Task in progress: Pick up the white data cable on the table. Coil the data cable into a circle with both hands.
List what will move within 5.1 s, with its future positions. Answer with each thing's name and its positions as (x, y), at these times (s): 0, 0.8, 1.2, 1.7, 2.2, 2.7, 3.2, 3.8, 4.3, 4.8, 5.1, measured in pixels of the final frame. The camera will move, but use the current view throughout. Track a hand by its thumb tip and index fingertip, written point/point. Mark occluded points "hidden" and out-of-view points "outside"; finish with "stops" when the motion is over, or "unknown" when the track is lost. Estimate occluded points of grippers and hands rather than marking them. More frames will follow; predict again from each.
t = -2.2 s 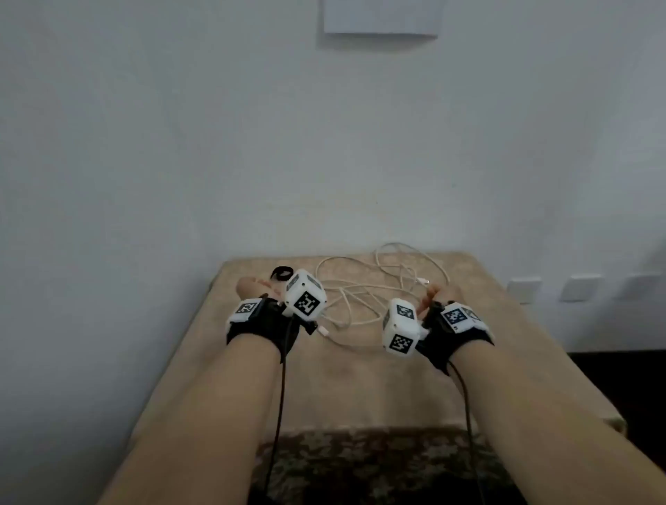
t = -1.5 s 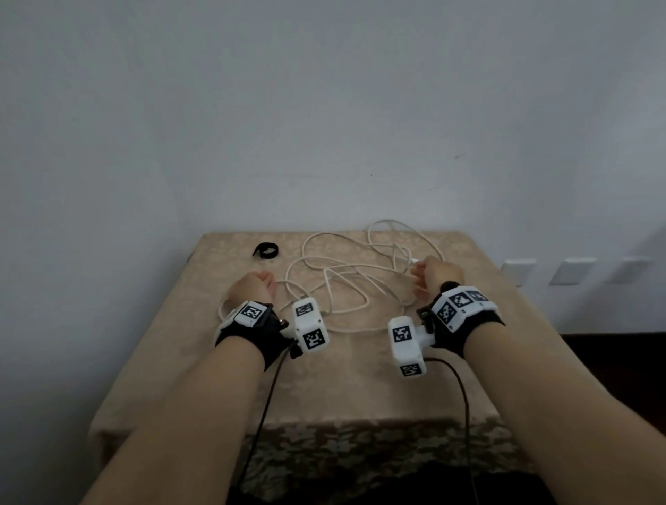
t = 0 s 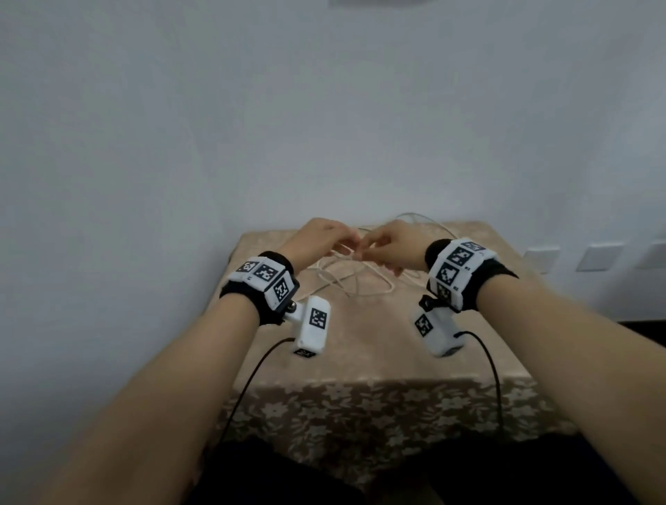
white data cable: (354, 269) (360, 240) (358, 234) (353, 257) (352, 251) (346, 244) (352, 236) stops
left hand: (352, 228)/(362, 243) (347, 156)/(358, 179) (331, 165)/(343, 176) (318, 191)/(321, 190) (319, 171)/(324, 182) (287, 187)/(291, 186) (310, 176)/(319, 186) (327, 181)/(333, 195) (338, 192)/(338, 191) (345, 198)/(344, 196) (338, 194)/(336, 196)
right hand: (355, 255)/(357, 260) (372, 160)/(367, 168) (370, 173)/(365, 183) (367, 189)/(364, 199) (359, 190)/(351, 198) (343, 217)/(337, 204) (365, 187)/(355, 200) (354, 193)/(340, 208) (356, 191)/(350, 212) (358, 186)/(345, 214) (356, 196)/(347, 209)

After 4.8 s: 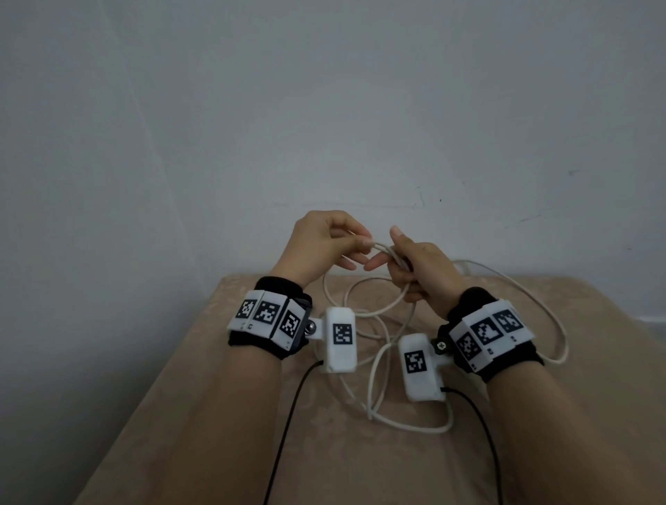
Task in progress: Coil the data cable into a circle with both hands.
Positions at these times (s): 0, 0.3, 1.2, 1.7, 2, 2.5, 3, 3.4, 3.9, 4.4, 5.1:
white data cable: (377, 312) (377, 307) (383, 276) (378, 276) (386, 286) (388, 299) (378, 275) (378, 274) (376, 274) (378, 286) (380, 301)
left hand: (369, 241)/(368, 239) (359, 234)/(355, 237) (310, 203)/(313, 227) (331, 203)/(335, 231) (340, 216)/(348, 243) (373, 222)/(352, 252) (318, 190)/(310, 220) (316, 188)/(310, 219) (318, 190)/(315, 220) (330, 208)/(344, 235) (369, 226)/(350, 254)
right hand: (392, 224)/(368, 266) (387, 239)/(373, 257) (419, 217)/(402, 244) (378, 220)/(372, 241) (387, 222)/(387, 244) (372, 231)/(371, 261) (400, 219)/(392, 239) (396, 233)/(389, 240) (389, 223)/(376, 231) (388, 237)/(382, 252) (371, 240)/(368, 255)

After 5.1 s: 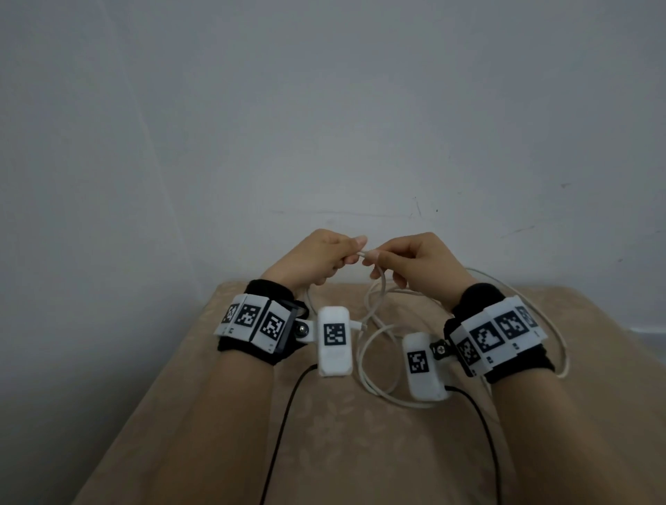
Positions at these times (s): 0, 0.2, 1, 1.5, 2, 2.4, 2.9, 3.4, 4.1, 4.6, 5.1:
white data cable: (377, 310) (375, 299) (364, 262) (362, 283) (361, 282) (359, 278) (356, 274) (362, 278) (366, 296) (369, 315) (362, 302)
left hand: (366, 236)/(348, 263) (349, 220)/(333, 248) (295, 191)/(288, 218) (308, 194)/(308, 221) (307, 197)/(307, 220) (306, 193)/(309, 219) (293, 195)/(299, 218) (312, 208)/(320, 222) (328, 215)/(343, 233) (373, 253)/(355, 277) (352, 223)/(341, 246)
right hand: (368, 249)/(365, 264) (388, 224)/(378, 249) (418, 217)/(414, 238) (383, 234)/(365, 243) (381, 232)/(363, 238) (382, 228)/(362, 223) (363, 242)/(349, 220) (384, 234)/(370, 224) (381, 245)/(364, 242) (368, 264)/(348, 271) (363, 256)/(355, 263)

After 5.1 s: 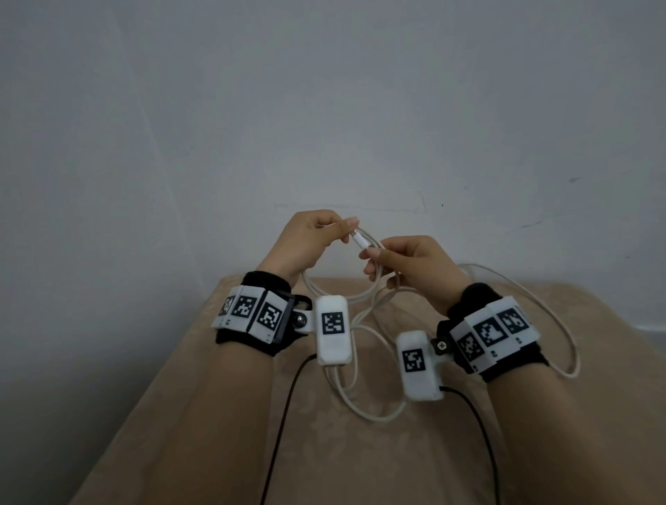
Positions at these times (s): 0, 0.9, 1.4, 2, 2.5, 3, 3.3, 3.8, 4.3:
white data cable: (366, 297) (372, 310) (368, 304) (365, 305) (356, 269) (363, 266) (360, 266) (356, 262) (364, 251)
left hand: (357, 217)/(346, 240) (363, 232)/(348, 255) (366, 218)/(341, 244) (363, 222)/(349, 255) (312, 196)/(299, 225) (292, 200)/(283, 224) (312, 202)/(303, 228) (312, 198)/(302, 224) (308, 192)/(299, 219)
right hand: (368, 250)/(359, 258) (367, 246)/(361, 263) (374, 237)/(361, 248) (367, 242)/(359, 254) (405, 234)/(396, 243) (480, 250)/(471, 250) (460, 232)/(449, 224) (391, 245)/(380, 261) (384, 271)/(409, 244)

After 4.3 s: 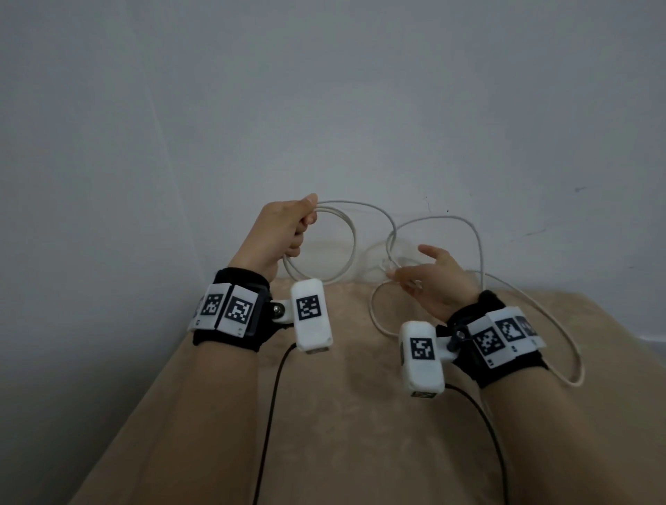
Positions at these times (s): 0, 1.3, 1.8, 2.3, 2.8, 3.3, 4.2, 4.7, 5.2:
white data cable: (369, 255) (363, 242) (376, 242) (370, 241) (365, 241) (359, 264) (330, 233) (325, 241) (334, 236)
left hand: (315, 195)/(306, 222) (291, 180)/(289, 205) (335, 194)/(329, 219) (322, 188)/(321, 218) (309, 190)/(307, 220) (339, 195)/(323, 225) (253, 153)/(254, 192) (272, 159)/(267, 196) (293, 157)/(290, 195)
right hand: (388, 275)/(413, 249) (382, 281)/(385, 265) (394, 243)/(379, 252) (387, 250)/(377, 253) (381, 253)/(368, 258) (407, 234)/(394, 219) (454, 281)/(448, 291) (461, 278)/(452, 268) (341, 306)/(323, 288)

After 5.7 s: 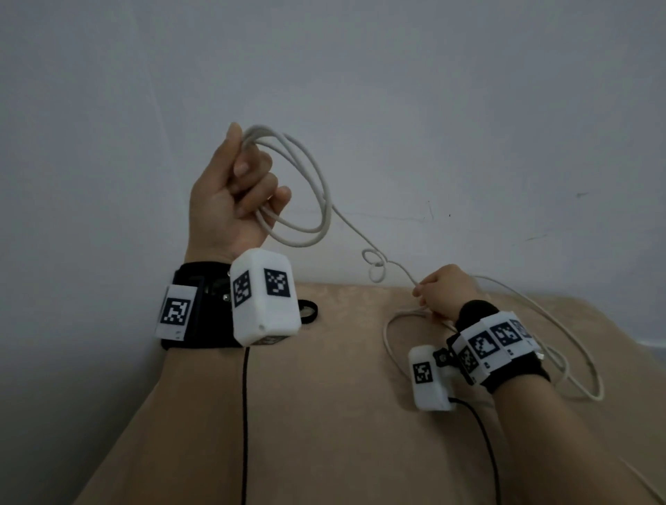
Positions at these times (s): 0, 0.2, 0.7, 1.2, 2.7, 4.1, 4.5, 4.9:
white data cable: (317, 213) (313, 208) (353, 243) (360, 247) (361, 247) (382, 270) (378, 283) (362, 252)
left hand: (239, 127)/(246, 172) (230, 120)/(237, 169) (315, 164)/(309, 198) (318, 171)/(315, 202) (327, 175)/(323, 202) (354, 201)/(374, 233) (372, 206)/(358, 236) (317, 176)/(316, 200)
right hand: (426, 290)/(418, 299) (431, 293)/(427, 302) (372, 239)/(353, 244) (394, 204)/(373, 225) (395, 212)/(387, 218) (408, 212)/(403, 233) (384, 222)/(370, 247) (379, 263)/(373, 254)

